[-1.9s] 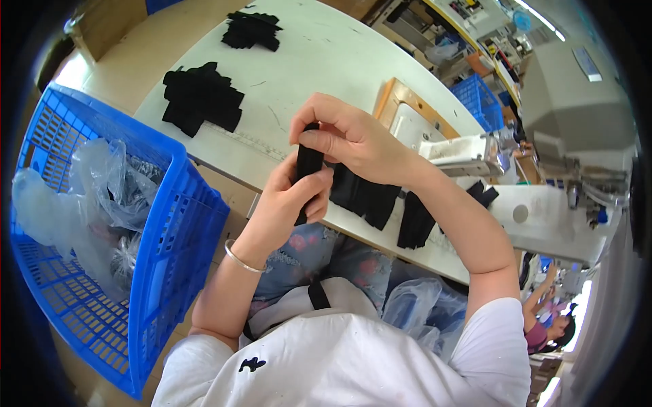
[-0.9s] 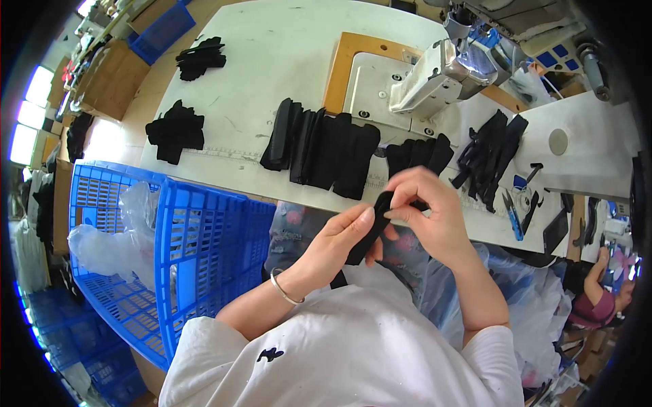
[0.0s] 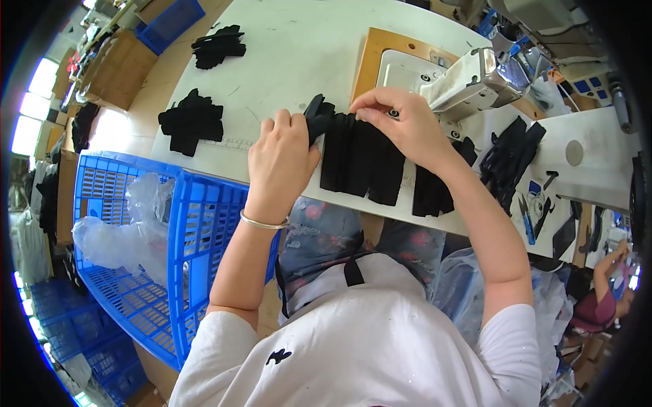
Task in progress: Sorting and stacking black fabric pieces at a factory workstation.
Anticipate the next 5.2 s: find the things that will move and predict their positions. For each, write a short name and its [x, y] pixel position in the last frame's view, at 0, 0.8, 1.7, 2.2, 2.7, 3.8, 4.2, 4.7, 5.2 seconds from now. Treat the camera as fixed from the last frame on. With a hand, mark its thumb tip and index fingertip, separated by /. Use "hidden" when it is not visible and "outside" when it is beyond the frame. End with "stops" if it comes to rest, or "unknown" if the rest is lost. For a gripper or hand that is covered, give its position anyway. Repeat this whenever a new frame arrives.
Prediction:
bundle of black fabric strips: [317, 124] [338, 162] [368, 177] [360, 177] [392, 180] [405, 208] [423, 219] [403, 213] [406, 219]
left hand: [308, 147]/[299, 130] [346, 165]/[354, 165] [382, 191]/[374, 183] [361, 170]/[379, 165] [378, 181]/[384, 163] [385, 197]/[405, 198] [391, 182]/[418, 204] [388, 191]/[430, 218] [419, 229]/[433, 223]
right hand: [362, 111]/[356, 108] [358, 127]/[352, 109] [379, 159]/[380, 125] [422, 156]/[409, 134] [415, 164]/[414, 153] [427, 183]/[424, 166] [435, 204]/[433, 188] [423, 208]/[423, 202] [433, 208]/[429, 185]

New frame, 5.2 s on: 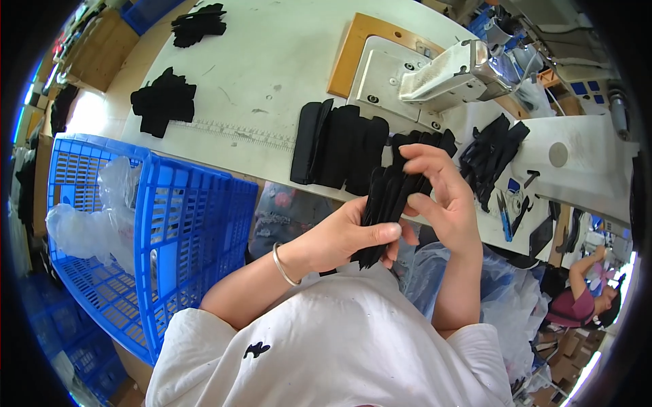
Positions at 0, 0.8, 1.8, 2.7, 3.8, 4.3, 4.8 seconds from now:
bundle of black fabric strips: [382, 209] [358, 201] [354, 199] [375, 196] [374, 194] stops
left hand: [395, 220]/[409, 214] [352, 221]/[353, 190] [358, 191]/[382, 186] [399, 228]/[398, 214] [395, 231]/[391, 201] [391, 227]/[388, 204] [387, 224]/[388, 202]
right hand: [411, 199]/[407, 175] [370, 140]/[380, 112] [385, 200]/[377, 176] [388, 192]/[401, 141] [392, 214]/[403, 197] [392, 214]/[403, 200] [396, 210]/[405, 199]

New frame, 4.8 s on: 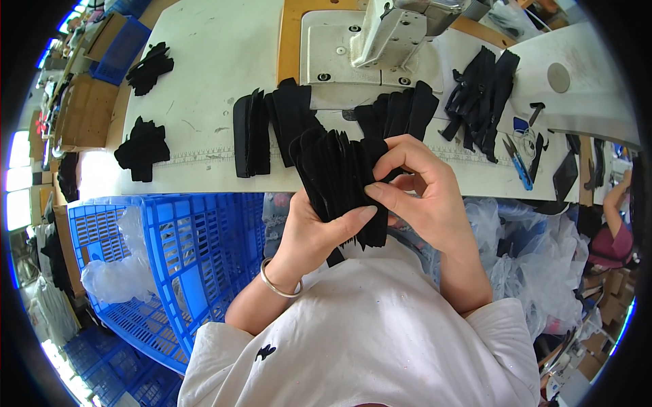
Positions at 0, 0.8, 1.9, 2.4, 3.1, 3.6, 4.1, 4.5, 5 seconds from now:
bundle of black fabric strips: [339, 183] [343, 182] [345, 187] [349, 189] [338, 177] [349, 181] [350, 179] [351, 175] [357, 187]
left hand: [368, 208]/[368, 182] [375, 219]/[367, 184] [331, 198]/[365, 172] [329, 196]/[370, 174] [362, 196]/[369, 176] [369, 208]/[369, 192] [349, 190]/[374, 179] [359, 202]/[377, 188] [332, 184]/[382, 174]
right hand: [370, 192]/[378, 177] [363, 198]/[382, 178] [362, 199]/[378, 180] [367, 202]/[379, 174] [374, 188]/[386, 167] [370, 183]/[388, 169] [371, 178]/[394, 172] [368, 186]/[391, 174] [394, 174]/[404, 172]

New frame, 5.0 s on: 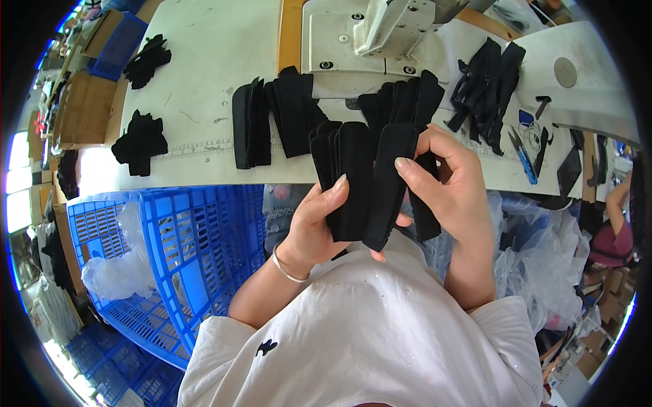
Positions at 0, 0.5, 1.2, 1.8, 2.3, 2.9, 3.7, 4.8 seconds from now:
bundle of black fabric strips: [362, 178] [356, 169] [358, 175] [348, 167] [355, 176] [350, 172] [335, 167] [345, 170]
left hand: [336, 175]/[387, 165] [383, 199]/[382, 182] [347, 176]/[381, 166] [351, 170]/[377, 160] [329, 168]/[389, 163] [368, 196]/[389, 178] [375, 191]/[369, 170] [363, 191]/[372, 176]
right hand: [400, 165]/[410, 163] [376, 176]/[397, 168] [394, 161]/[404, 168] [409, 154]/[416, 161] [413, 159]/[421, 169] [400, 158]/[395, 141] [379, 174]/[373, 128] [371, 171]/[374, 154]

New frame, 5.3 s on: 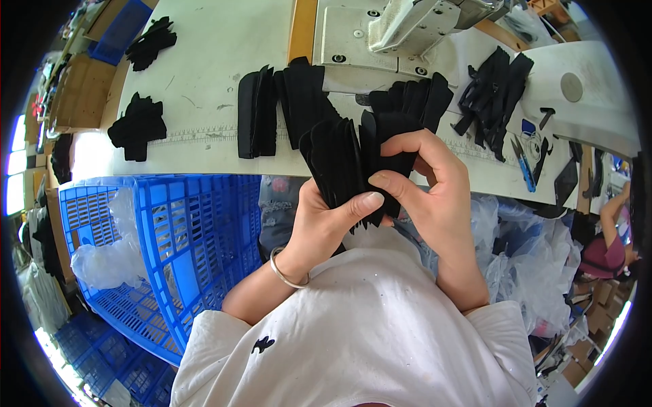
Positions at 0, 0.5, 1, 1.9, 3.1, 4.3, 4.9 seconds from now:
bundle of black fabric strips: [354, 165] [357, 167] [363, 167] [363, 168] [371, 169] [378, 167] [378, 169]
left hand: [377, 197]/[379, 176] [384, 200]/[383, 179] [386, 204]/[381, 181] [387, 201]/[376, 173] [352, 202]/[374, 174] [378, 220]/[370, 156] [346, 212]/[366, 154]
right hand: [374, 178]/[387, 156] [383, 170]/[386, 157] [378, 173]/[386, 155] [377, 174]/[379, 157] [369, 186]/[382, 165] [360, 188]/[379, 167] [356, 190]/[385, 154]

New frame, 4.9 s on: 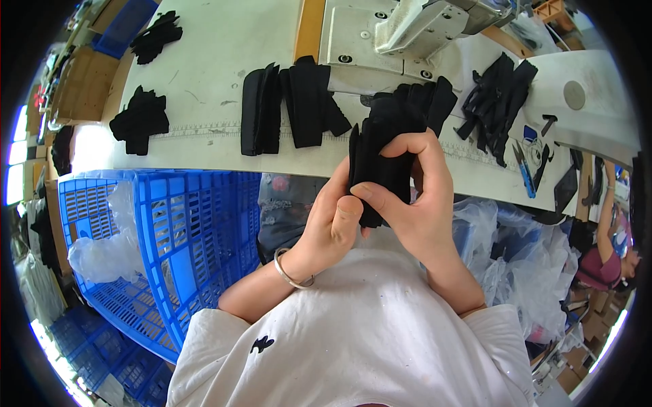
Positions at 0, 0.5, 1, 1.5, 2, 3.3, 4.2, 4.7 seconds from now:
bundle of black fabric strips: [382, 168] [384, 160] [354, 126] [212, 14] [221, 28] [166, 65] stops
thin bunch of black fabric strips: hidden [351, 156] [340, 157] [207, 141] [215, 138] [184, 117] [253, 146] [315, 184]
small pile of black fabric strips: [309, 101] [309, 101] [309, 101] [309, 101] [309, 101] [309, 101] [328, 115] [299, 133]
left hand: [349, 210]/[369, 153] [361, 183]/[371, 150] [344, 174]/[328, 113] [212, 137]/[220, 110] [213, 131]/[214, 109] [192, 123]/[199, 114] [252, 151]/[271, 130] [285, 130]/[346, 140]
right hand: [358, 188]/[389, 154] [371, 176]/[386, 151] [350, 149]/[372, 86] [236, 22]/outside [237, 36]/[230, 13] [187, 41]/[181, 19] [334, 94]/[321, 85] [325, 121]/[307, 109]

